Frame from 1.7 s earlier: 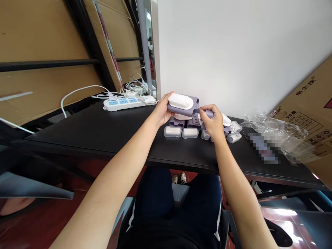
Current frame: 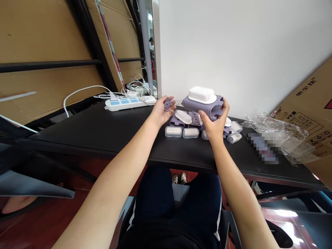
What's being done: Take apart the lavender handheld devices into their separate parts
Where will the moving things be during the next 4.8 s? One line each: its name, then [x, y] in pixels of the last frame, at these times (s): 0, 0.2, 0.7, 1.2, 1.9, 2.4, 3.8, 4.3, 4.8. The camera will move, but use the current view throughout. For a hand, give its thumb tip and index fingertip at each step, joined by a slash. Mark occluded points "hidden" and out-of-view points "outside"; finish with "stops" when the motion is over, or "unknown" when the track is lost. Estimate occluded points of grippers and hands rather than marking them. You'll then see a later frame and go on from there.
lavender device body with white top: [202, 102] [206, 102] [196, 106] [197, 107] [194, 107] [139, 98] [145, 112] stops
metal coil spring: [177, 103] [175, 100] [172, 107] hidden hidden [170, 112] [198, 85] [218, 106] [222, 110]
small lavender end cap: [168, 104] [160, 104] hidden hidden [159, 115] [159, 115] [181, 98] [195, 111] [197, 110]
left hand: [167, 97]/[173, 97] [159, 98]/[162, 98] [164, 102]/[162, 100] [169, 111]/[168, 110] [194, 117]/[193, 97] [141, 107]/[135, 88] [184, 98]/[182, 91] [197, 116]/[196, 104] [199, 113]/[196, 104]
right hand: [199, 111]/[219, 94] [203, 108]/[220, 94] [195, 111]/[208, 100] [195, 110]/[208, 101] [196, 110]/[206, 98] [200, 114]/[199, 107] [188, 122]/[190, 122] [205, 105]/[203, 114] [202, 105]/[204, 111]

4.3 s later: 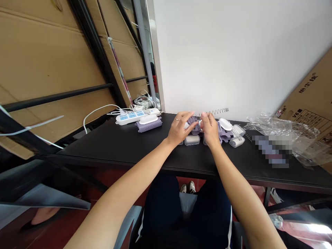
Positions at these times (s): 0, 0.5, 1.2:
metal coil spring: [214, 112] [218, 115] [204, 105]
left hand: [196, 123]/[193, 112] [197, 121]/[194, 112] [176, 122]/[170, 122]
right hand: [202, 113]/[201, 121] [199, 113]/[202, 118] [195, 119]/[195, 119]

